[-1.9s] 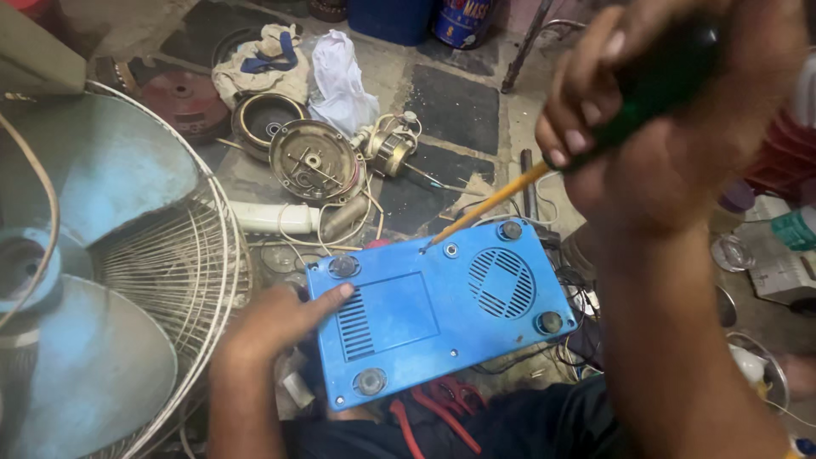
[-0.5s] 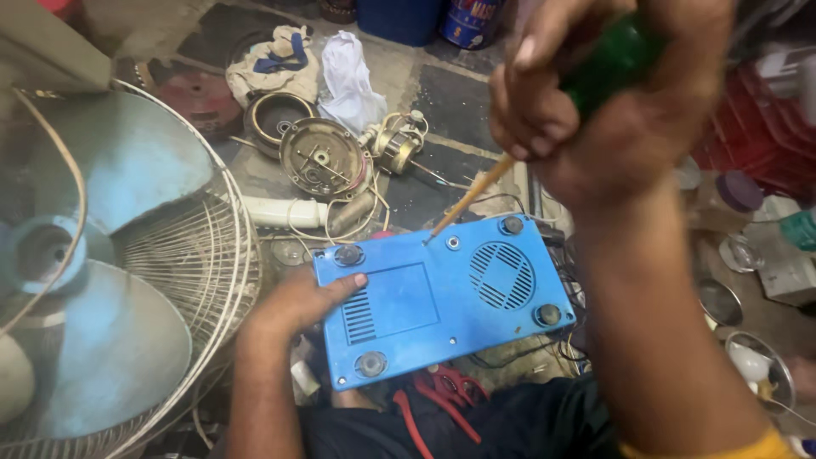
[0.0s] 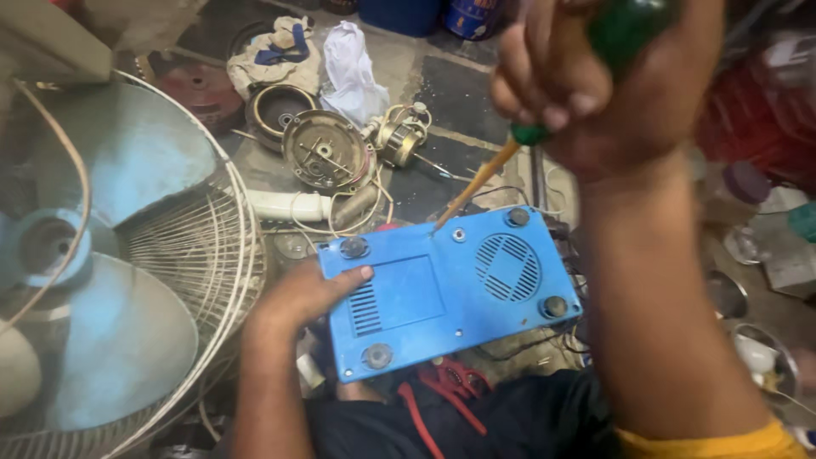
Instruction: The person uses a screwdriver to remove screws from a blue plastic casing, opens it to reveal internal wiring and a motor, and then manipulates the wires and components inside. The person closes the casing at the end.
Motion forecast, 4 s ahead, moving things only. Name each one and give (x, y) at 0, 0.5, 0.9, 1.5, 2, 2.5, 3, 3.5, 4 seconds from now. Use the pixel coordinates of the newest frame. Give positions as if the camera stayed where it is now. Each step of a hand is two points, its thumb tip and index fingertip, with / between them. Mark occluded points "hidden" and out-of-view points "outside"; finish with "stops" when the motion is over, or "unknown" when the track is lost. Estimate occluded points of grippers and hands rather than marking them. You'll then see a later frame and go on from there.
green-handled screwdriver with yellow shaft: (525, 134) (528, 138) (526, 124) (520, 130) (535, 137) (527, 126) (570, 116) (651, 200) (641, 268)
left hand: (368, 275)/(362, 260) (388, 221)/(365, 188) (443, 226)/(446, 216) (433, 227)/(419, 205) (426, 243)/(422, 215) (428, 245)/(425, 216) (440, 266)/(430, 234) (342, 205)/(357, 202) (460, 317)/(461, 299)
right hand: outside/(575, 67) (643, 34)/(533, 97) (476, 146)/(485, 126) (488, 183)/(488, 159) (480, 193)/(480, 173) (488, 197)/(479, 173) (507, 181)/(508, 153) (575, 246)/(593, 211) (540, 322)/(548, 296)

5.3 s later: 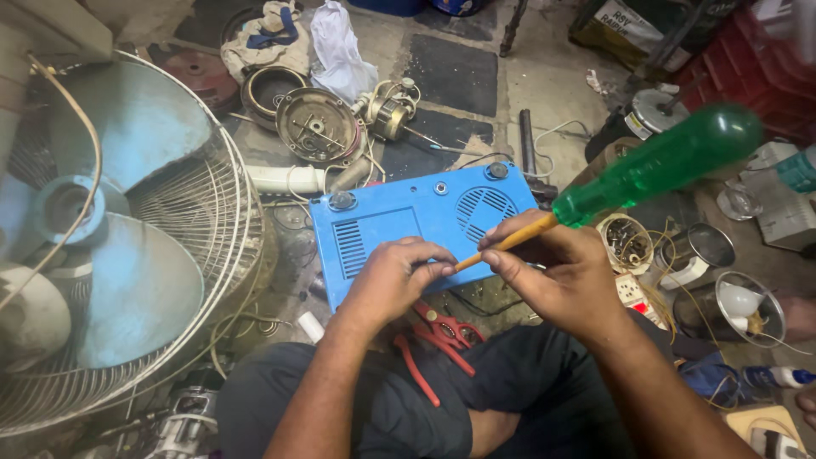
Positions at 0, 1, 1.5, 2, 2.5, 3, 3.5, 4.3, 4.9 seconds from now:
green-handled screwdriver with yellow shaft: (574, 208) (569, 209) (549, 183) (532, 144) (478, 129) (508, 160) (519, 153) (603, 134) (526, 145)
left hand: (444, 269)/(451, 260) (308, 256)/(325, 274) (307, 255)/(328, 282) (306, 256)/(319, 263) (431, 256)/(424, 214) (456, 254)/(427, 223) (408, 266)/(399, 250) (442, 271)/(438, 263) (326, 327)/(318, 313)
right hand: (494, 259)/(497, 239) outside/(559, 148) outside/(607, 78) outside/(590, 83) (438, 152)/(456, 110) (480, 219)/(473, 189) (489, 223)/(476, 196) (526, 210)/(521, 172) (440, 224)/(444, 191)

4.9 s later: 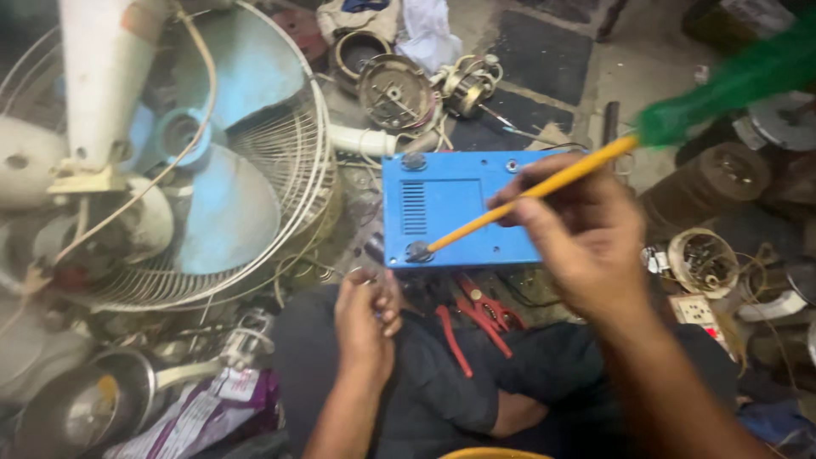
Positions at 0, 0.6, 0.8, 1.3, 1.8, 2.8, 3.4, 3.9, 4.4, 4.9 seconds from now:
green-handled screwdriver with yellow shaft: (637, 138) (480, 147) (482, 170) (473, 120) (465, 110) (322, 202) (467, 177) (577, 198) (574, 219) (422, 183)
left hand: (382, 289)/(376, 275) (407, 252)/(409, 263) (408, 253)/(406, 266) (407, 250)/(403, 265) (407, 252)/(400, 262) (408, 250)/(405, 257) (402, 250)/(398, 263) (407, 250)/(402, 260) (402, 247)/(404, 263) (408, 251)/(406, 262)
right hand: (524, 206)/(535, 174) (415, 232)/(413, 176) (468, 152)/(515, 14) (527, 57)/outside outside outside/(335, 123) (590, 86)/(528, 116) (690, 177)/(661, 170) (689, 187)/(642, 185) (542, 37)/(450, 82)

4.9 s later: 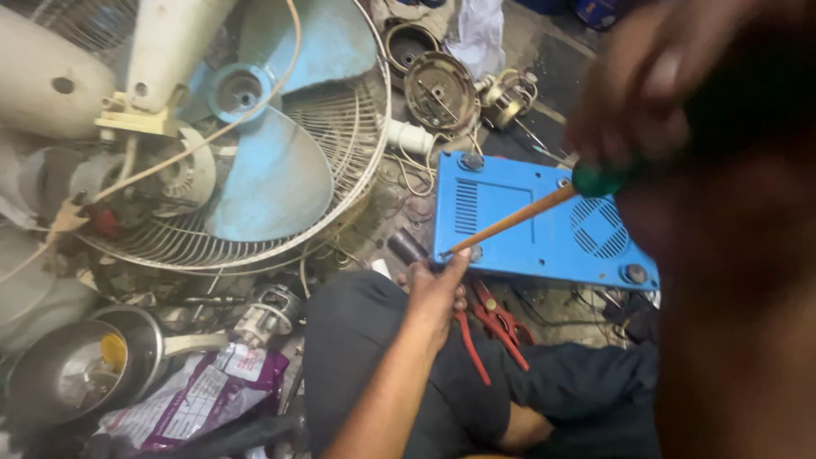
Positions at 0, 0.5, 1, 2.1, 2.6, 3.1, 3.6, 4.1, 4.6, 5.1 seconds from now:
green-handled screwdriver with yellow shaft: (589, 181) (576, 168) (587, 156) (558, 143) (556, 158) (556, 144) (686, 148) (456, 250) (520, 194) (553, 401)
blue vented plastic cover: (546, 219) (548, 217) (521, 241) (518, 237) (520, 247) (516, 239) (544, 223) (548, 219) (564, 189) (534, 234)
blue plastic casing with motor: hidden hidden hidden (522, 280) (519, 281) (516, 278) (540, 285) (620, 264) (717, 239) (717, 239)
left hand: (464, 250)/(456, 261) (463, 248)/(456, 260) (465, 249)/(456, 256) (454, 258)/(432, 248) (456, 256)/(433, 247) (461, 265)/(437, 249) (445, 258)/(432, 243) (407, 256)/(431, 252) (414, 246)/(428, 230) (409, 232)/(426, 235)
right hand: (801, 59)/(661, 87) outside/(668, 89) (497, 170)/(523, 148) (528, 203)/(521, 175) (514, 210)/(509, 177) (519, 204)/(508, 174) (607, 205)/(605, 185) (466, 272)/(468, 242) (499, 240)/(504, 203) (554, 416)/(549, 395)

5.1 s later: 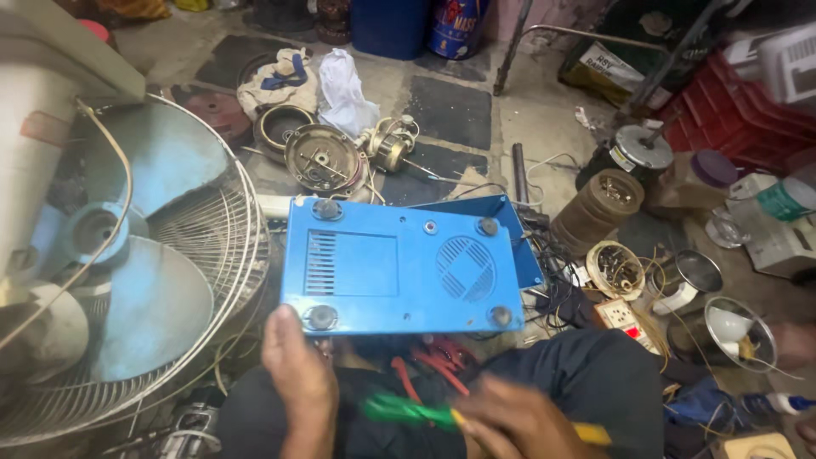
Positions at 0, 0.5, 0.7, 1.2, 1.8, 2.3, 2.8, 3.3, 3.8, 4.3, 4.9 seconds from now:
green-handled screwdriver with yellow shaft: (456, 417) (423, 358) stops
blue vented plastic cover: (402, 268) (463, 250) (473, 243) (463, 235) (445, 267) (414, 243) (442, 191) (432, 210) (442, 203) (429, 187) (416, 180)
black power cord: hidden hidden hidden hidden hidden (525, 255) (525, 255) (437, 254) (433, 230) (503, 268) (515, 270)
left hand: (283, 311)/(306, 305) (308, 251)/(335, 226) (312, 243)/(335, 226) (316, 236)/(334, 221) (334, 214)/(344, 213) (375, 204)/(375, 198) (439, 254)/(415, 210) (429, 231)/(426, 201) (444, 222)/(444, 194) (404, 219)/(416, 184) (399, 220)/(406, 183)
right hand: (471, 427)/(462, 409) (562, 324)/(539, 312) (556, 319)/(536, 307) (534, 306)/(514, 301) (477, 368)/(482, 336) (424, 361)/(435, 316) (420, 393)/(420, 330) (485, 266)/(483, 245) (456, 227)/(464, 240) (547, 230)/(539, 228) (594, 308)/(594, 304)

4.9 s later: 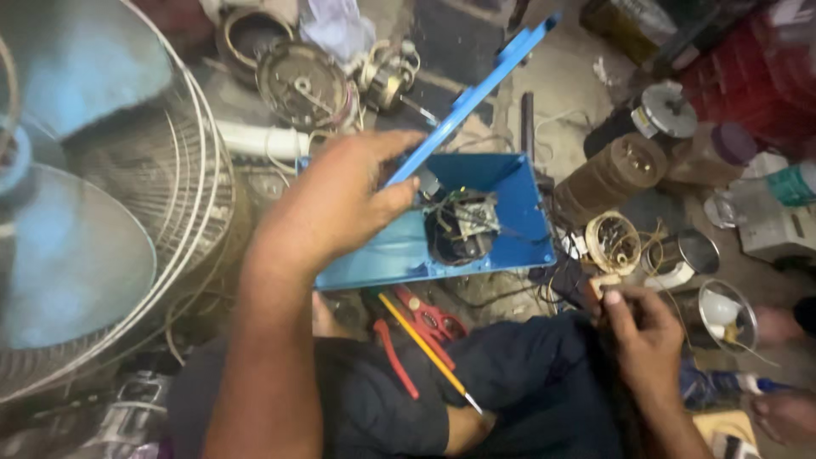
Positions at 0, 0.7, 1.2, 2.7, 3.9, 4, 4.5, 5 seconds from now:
blue vented plastic cover: (440, 134) (433, 120) (446, 108) (381, 55) (562, 183) (562, 185) (571, 188) (576, 175)
blue plastic casing with motor: (427, 223) (427, 223) (427, 223) (427, 223) (427, 223) (427, 223) (422, 228) (446, 215)
black power cord: (520, 238) (452, 207) (434, 195) (529, 237) stops
left hand: (413, 186)/(425, 136) (404, 187)/(405, 144) (403, 186)/(409, 144) (325, 114)/(314, 63) (301, 178)/(317, 171) (315, 180)/(331, 171) (290, 176)/(276, 193) (363, 186)/(348, 162)
right hand: (612, 295)/(610, 290) (455, 212)/(453, 192) (440, 189)/(443, 202) (627, 253)/(617, 229) (593, 224)/(608, 215) (591, 226)/(605, 217) (606, 230)/(629, 215) (548, 248)/(552, 226)

